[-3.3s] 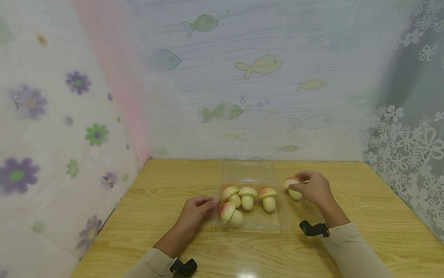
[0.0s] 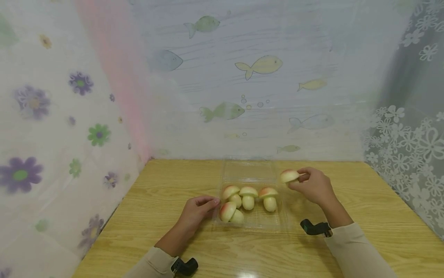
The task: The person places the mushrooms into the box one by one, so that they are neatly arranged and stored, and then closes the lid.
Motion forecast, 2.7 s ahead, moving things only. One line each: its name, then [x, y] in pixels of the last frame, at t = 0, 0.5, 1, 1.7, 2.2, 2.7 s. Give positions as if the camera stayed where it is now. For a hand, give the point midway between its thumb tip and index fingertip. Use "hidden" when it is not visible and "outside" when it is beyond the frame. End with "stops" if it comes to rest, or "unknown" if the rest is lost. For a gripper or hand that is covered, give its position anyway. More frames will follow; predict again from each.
red-capped toy mushroom: [291, 178] [281, 172] [275, 172] [270, 180] [263, 188] [256, 195]
left hand: [217, 200] [214, 191] [215, 191] [216, 196] stops
right hand: [289, 177] [280, 171] [275, 171] [269, 179] [261, 189] [255, 195]

